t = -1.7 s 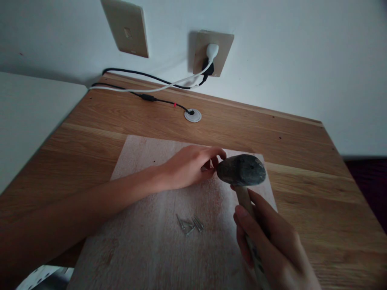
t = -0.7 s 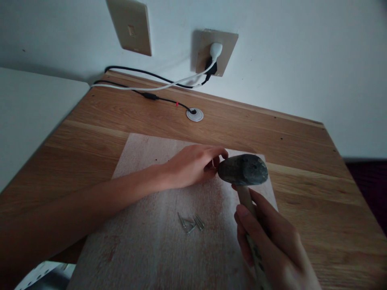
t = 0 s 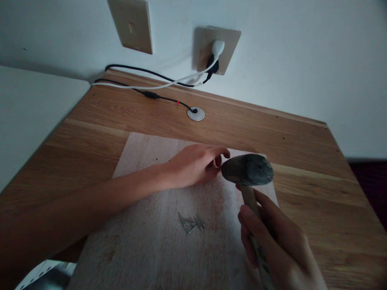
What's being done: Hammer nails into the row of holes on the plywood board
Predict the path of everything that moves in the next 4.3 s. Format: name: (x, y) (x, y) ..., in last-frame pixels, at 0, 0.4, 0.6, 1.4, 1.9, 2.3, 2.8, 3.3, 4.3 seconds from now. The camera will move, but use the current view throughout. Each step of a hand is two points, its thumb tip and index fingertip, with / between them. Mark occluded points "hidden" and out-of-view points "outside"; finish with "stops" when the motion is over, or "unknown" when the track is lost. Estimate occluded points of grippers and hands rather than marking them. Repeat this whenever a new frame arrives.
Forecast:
left hand: (216, 168)/(227, 163) (215, 169)/(227, 163) (215, 168)/(227, 162) (216, 169)/(228, 161) (216, 169)/(221, 164) (217, 169)/(216, 169) stops
right hand: (240, 204)/(235, 205) (241, 205)/(235, 206) (240, 204)/(232, 199) (241, 205)/(242, 218) (243, 204)/(239, 210) (241, 202)/(238, 209) (239, 205)/(244, 222) (240, 204)/(238, 214) (237, 206)/(230, 202)

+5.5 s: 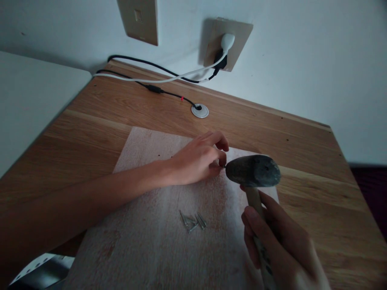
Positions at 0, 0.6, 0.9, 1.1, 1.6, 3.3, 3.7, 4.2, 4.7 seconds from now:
black rubber mallet with wooden handle: (253, 195) (255, 196) (254, 195) (256, 197) (253, 196) (254, 197) (258, 197) (260, 208) (261, 217)
left hand: (220, 165)/(220, 170) (218, 163)/(221, 170) (218, 164)/(220, 170) (219, 165)/(221, 170) (219, 164)/(221, 171) (219, 165)/(222, 171) (219, 166)/(222, 170) (222, 170)/(228, 163) (225, 160)/(230, 164)
right hand: (244, 208)/(240, 212) (245, 208)/(240, 206) (244, 207)/(239, 209) (246, 205)/(240, 207) (242, 208)/(239, 212) (244, 207)/(249, 226) (248, 206)/(248, 217) unknown

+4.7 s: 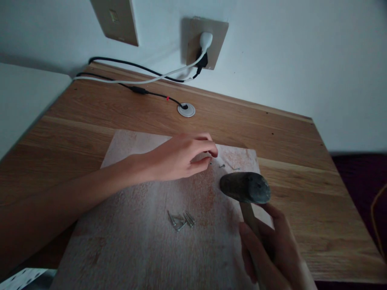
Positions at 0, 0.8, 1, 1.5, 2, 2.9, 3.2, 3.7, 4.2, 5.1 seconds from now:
black rubber mallet with wooden handle: (247, 210) (247, 215) (246, 218) (247, 217) (250, 215) (249, 216) (254, 216) (255, 222) (255, 222) (249, 215)
left hand: (209, 157)/(215, 160) (200, 151)/(207, 154) (200, 151)/(206, 154) (199, 151)/(206, 154) (199, 151)/(207, 154) (201, 150)/(209, 154) (217, 169)/(223, 170) (195, 214)/(202, 220) (189, 207)/(206, 216) (186, 221)/(194, 238)
right hand: (246, 217)/(246, 201) (259, 225)/(233, 226) (248, 225)/(230, 243) (251, 232)/(231, 231) (243, 227)/(239, 218) (241, 209)/(240, 220) (241, 219)/(241, 207) (314, 263)/(298, 255) (252, 248)/(251, 220) (250, 235)/(245, 207)

